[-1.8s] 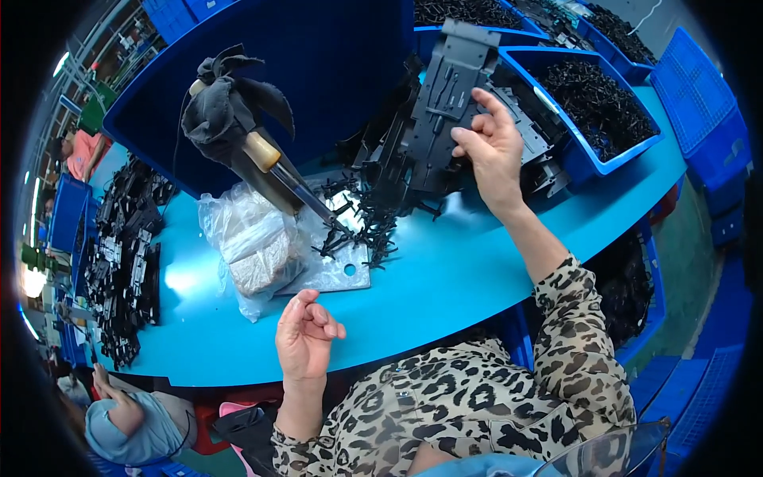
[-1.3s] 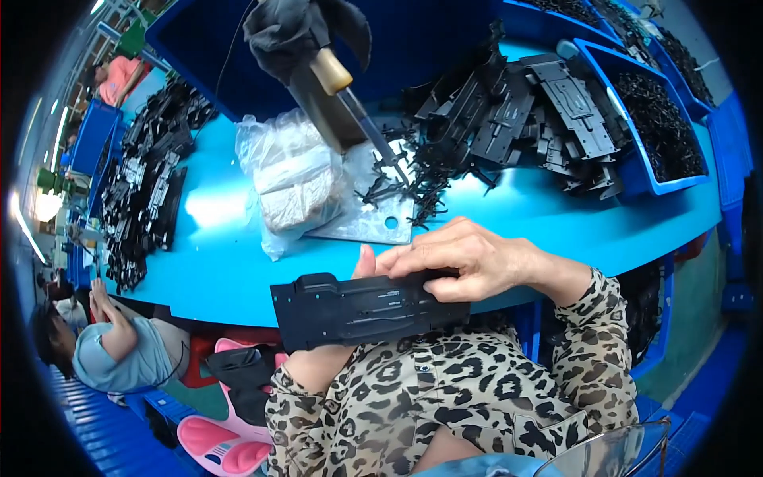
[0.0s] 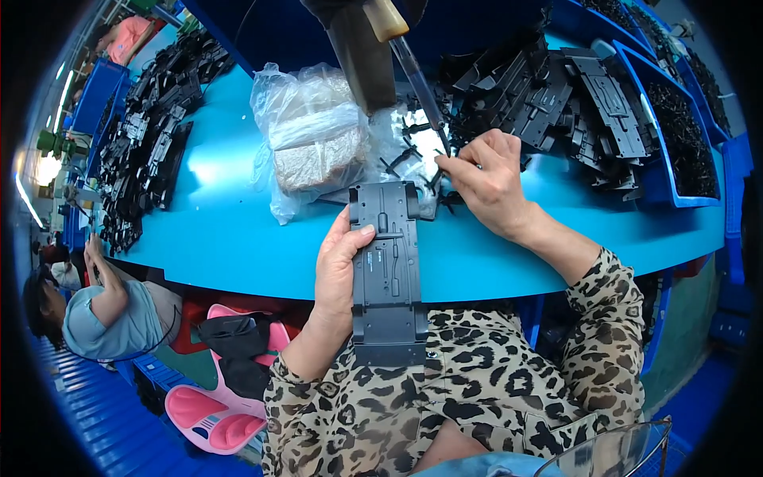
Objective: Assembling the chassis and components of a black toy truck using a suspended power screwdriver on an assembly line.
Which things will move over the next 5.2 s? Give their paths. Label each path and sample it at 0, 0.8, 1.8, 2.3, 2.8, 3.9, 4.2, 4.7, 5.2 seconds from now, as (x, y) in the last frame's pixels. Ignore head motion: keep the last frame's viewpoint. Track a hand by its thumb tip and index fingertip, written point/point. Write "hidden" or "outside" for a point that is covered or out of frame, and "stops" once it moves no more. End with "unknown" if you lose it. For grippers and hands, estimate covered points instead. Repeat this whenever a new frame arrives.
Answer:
black plastic toy truck chassis: (387, 270) (428, 273) (441, 273) (443, 275) (442, 276) (428, 275) stops
small black plastic axle piece: (438, 176) (439, 242) (439, 219) (439, 218) (437, 218) (432, 211) stops
left hand: (372, 230)/(374, 202) (426, 242)/(414, 202) (445, 243)/(438, 204) (449, 244)/(438, 204) (449, 242)/(442, 205) (413, 225)/(418, 207) stops
right hand: (462, 171)/(452, 163) (454, 236)/(451, 222) (458, 222)/(455, 209) (455, 222)/(454, 209) (452, 221)/(452, 206) (458, 219)/(450, 205) (458, 222)/(450, 206) (457, 227)/(451, 205) (456, 228)/(451, 209)

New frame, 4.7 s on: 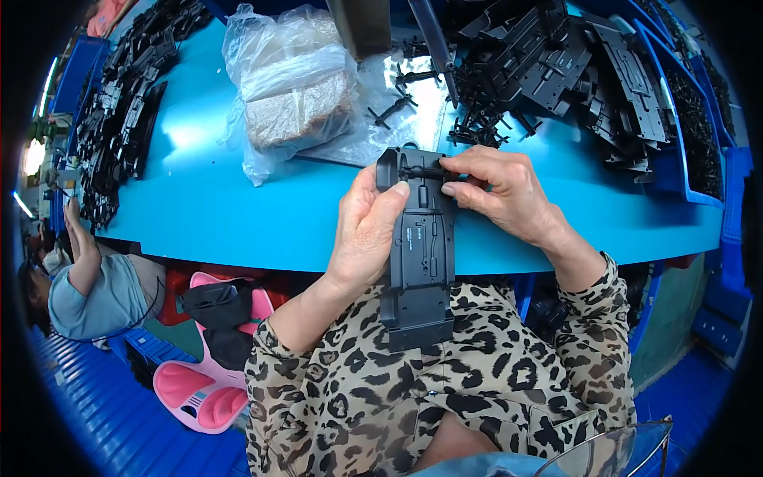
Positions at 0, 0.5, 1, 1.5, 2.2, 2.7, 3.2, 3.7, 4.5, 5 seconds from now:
black plastic toy truck chassis: (420, 244) (417, 245) (419, 242) (463, 187) (469, 224) (458, 225) (459, 231) stops
left hand: (403, 185)/(411, 168) (401, 183)/(411, 169) (411, 180)/(416, 163) (439, 168)/(449, 143) (415, 172)/(431, 168) (412, 163)/(424, 159) (388, 141)/(409, 145) (391, 127)/(410, 140) (394, 129)/(413, 141) (394, 127)/(417, 140)
right hand: (455, 192)/(449, 166) (453, 193)/(449, 171) (453, 197)/(448, 167) (454, 202)/(463, 160) (491, 160)/(458, 158) (485, 149)/(463, 144) (495, 123)/(480, 133) (497, 111)/(486, 129) (497, 115)/(491, 135) (498, 115)/(497, 135)

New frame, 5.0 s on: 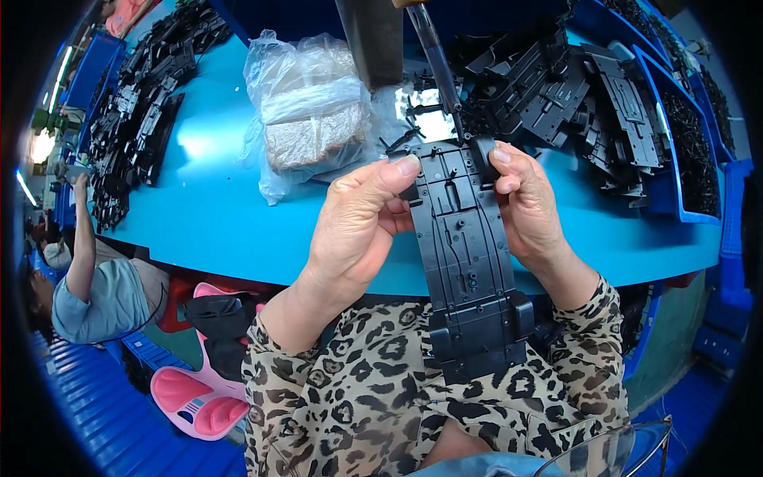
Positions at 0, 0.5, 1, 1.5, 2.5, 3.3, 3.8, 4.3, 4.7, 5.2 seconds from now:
right hand: (498, 149)/(496, 167) (501, 147)/(489, 161) (496, 148)/(483, 160) (495, 149)/(477, 156) (494, 147)/(481, 155) (495, 149)/(480, 159) (495, 149)/(479, 157) (494, 148)/(484, 162) (492, 152)/(481, 165) (497, 151)/(487, 162)

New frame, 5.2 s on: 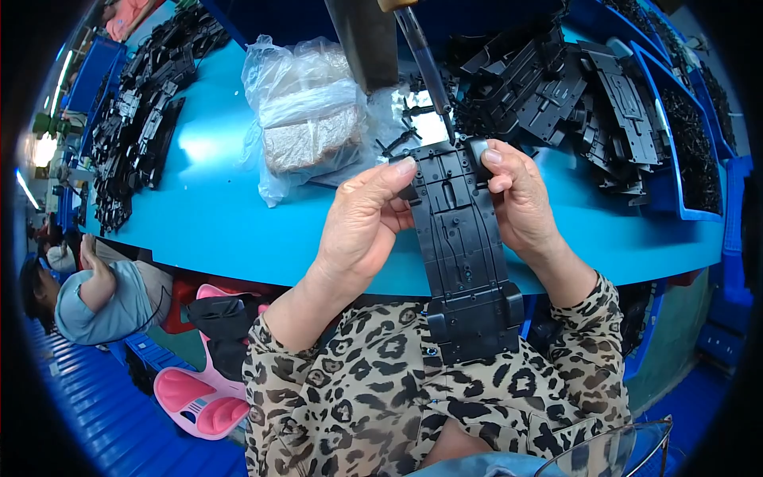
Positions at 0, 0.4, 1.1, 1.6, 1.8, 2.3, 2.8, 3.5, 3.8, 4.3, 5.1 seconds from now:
black plastic toy truck chassis: (463, 247) (470, 243) (481, 238) (489, 238) (490, 238) stops
left hand: (403, 162)/(419, 172) (410, 160)/(428, 169) (430, 164)/(449, 162) (436, 161)/(457, 167) (437, 160)/(458, 167) (441, 161)/(460, 169) (436, 157)/(457, 162) (436, 158)/(455, 166) (435, 156)/(454, 167) (440, 156)/(457, 166) (441, 155)/(460, 166)
right hand: (492, 151)/(483, 163) (499, 148)/(486, 157) (509, 148)/(492, 156) (525, 146)/(503, 153) (527, 146)/(504, 152) unknown

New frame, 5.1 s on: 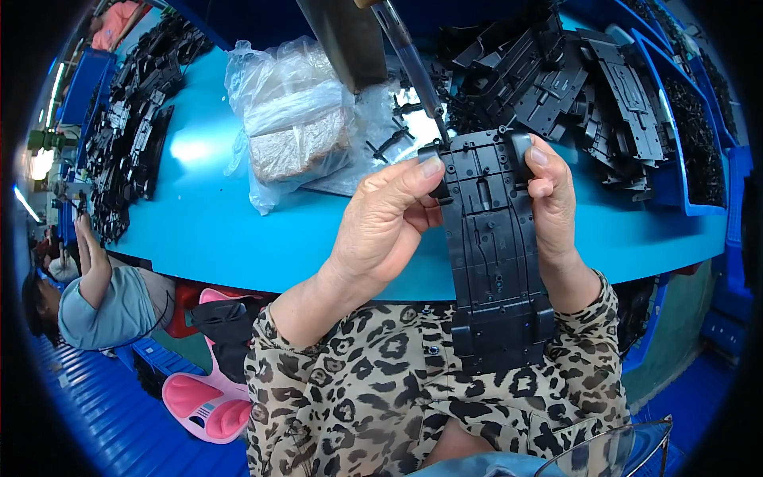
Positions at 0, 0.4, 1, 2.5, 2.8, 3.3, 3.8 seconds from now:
left hand: (431, 160)/(453, 170) (432, 160)/(455, 170) (425, 155)/(450, 161) (413, 160)/(441, 168) (411, 163)/(440, 170) stops
right hand: (536, 147)/(503, 151) (537, 147)/(503, 151) (532, 148)/(505, 155) (513, 149)/(495, 156) stops

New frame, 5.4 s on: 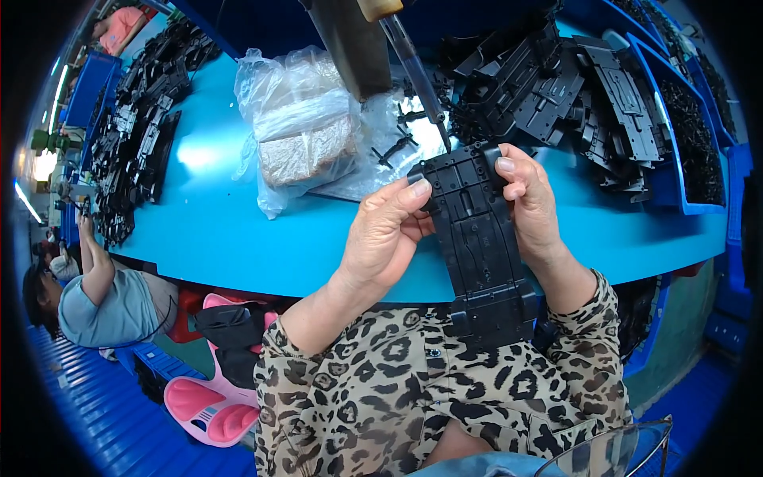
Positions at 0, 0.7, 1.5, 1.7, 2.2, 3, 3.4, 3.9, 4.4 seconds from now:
black plastic toy truck chassis: (478, 244) (476, 245) (476, 246) (476, 247) (477, 247) (475, 248) (477, 245) (459, 240) (446, 231)
left hand: (420, 184)/(438, 187) (419, 185)/(435, 187) (417, 186)/(434, 188) (416, 187)/(433, 189) (415, 189)/(431, 189) (411, 187)/(430, 189) (409, 179)/(433, 180) (397, 165)/(417, 170) (383, 138)/(401, 141)
right hand: (503, 161)/(489, 165) (498, 163)/(486, 166) (497, 162)/(482, 167) (496, 162)/(483, 168) (493, 164)/(481, 169) (491, 161)/(480, 168) (494, 156)/(488, 160) (486, 152)/(482, 153) (478, 133)/(480, 145)

